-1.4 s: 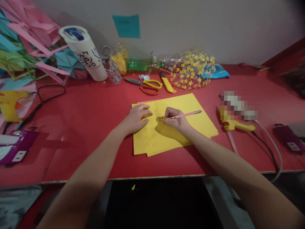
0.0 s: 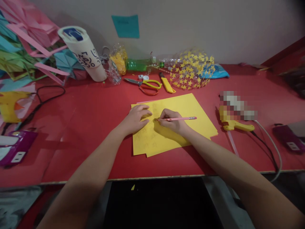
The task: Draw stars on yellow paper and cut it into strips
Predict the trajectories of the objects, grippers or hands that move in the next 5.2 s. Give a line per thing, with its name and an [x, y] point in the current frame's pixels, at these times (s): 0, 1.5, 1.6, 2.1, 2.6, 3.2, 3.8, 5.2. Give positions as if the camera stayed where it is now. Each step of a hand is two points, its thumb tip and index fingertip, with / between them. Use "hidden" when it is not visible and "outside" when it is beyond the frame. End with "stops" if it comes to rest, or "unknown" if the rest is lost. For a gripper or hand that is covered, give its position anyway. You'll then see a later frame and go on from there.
left hand: [148, 120]/[151, 115] [148, 120]/[151, 116] [148, 120]/[151, 116] [148, 120]/[151, 115] [148, 120]/[151, 115] [146, 117]/[150, 109] [150, 124]/[152, 115] [150, 125]/[152, 115]

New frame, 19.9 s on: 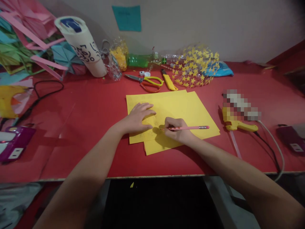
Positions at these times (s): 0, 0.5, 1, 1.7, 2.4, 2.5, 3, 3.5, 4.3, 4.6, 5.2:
pink pencil: [186, 128] [185, 132] [182, 134] [183, 120] [184, 123] [191, 115] [183, 107] [180, 109] [183, 108] [182, 109] [181, 109]
yellow paper sheet with drawn stars: [161, 115] [161, 115] [161, 115] [163, 120] [163, 129] stops
left hand: [152, 127]/[156, 115] [152, 127]/[155, 115] [152, 127]/[156, 115] [154, 129]/[157, 119] [149, 122]/[151, 111] [149, 123]/[152, 112] [144, 110]/[149, 110] [146, 112]/[152, 113] [146, 110]/[151, 112] [146, 112]/[153, 112] [148, 113]/[154, 114]
right hand: [165, 130]/[169, 130] [165, 132]/[168, 133] [163, 135]/[166, 137] [170, 112]/[166, 112] [168, 114]/[165, 117] [172, 111]/[167, 111] [165, 108]/[166, 107] [164, 110]/[165, 110] [164, 109]/[167, 110] [163, 110]/[167, 111] [163, 111]/[166, 112]

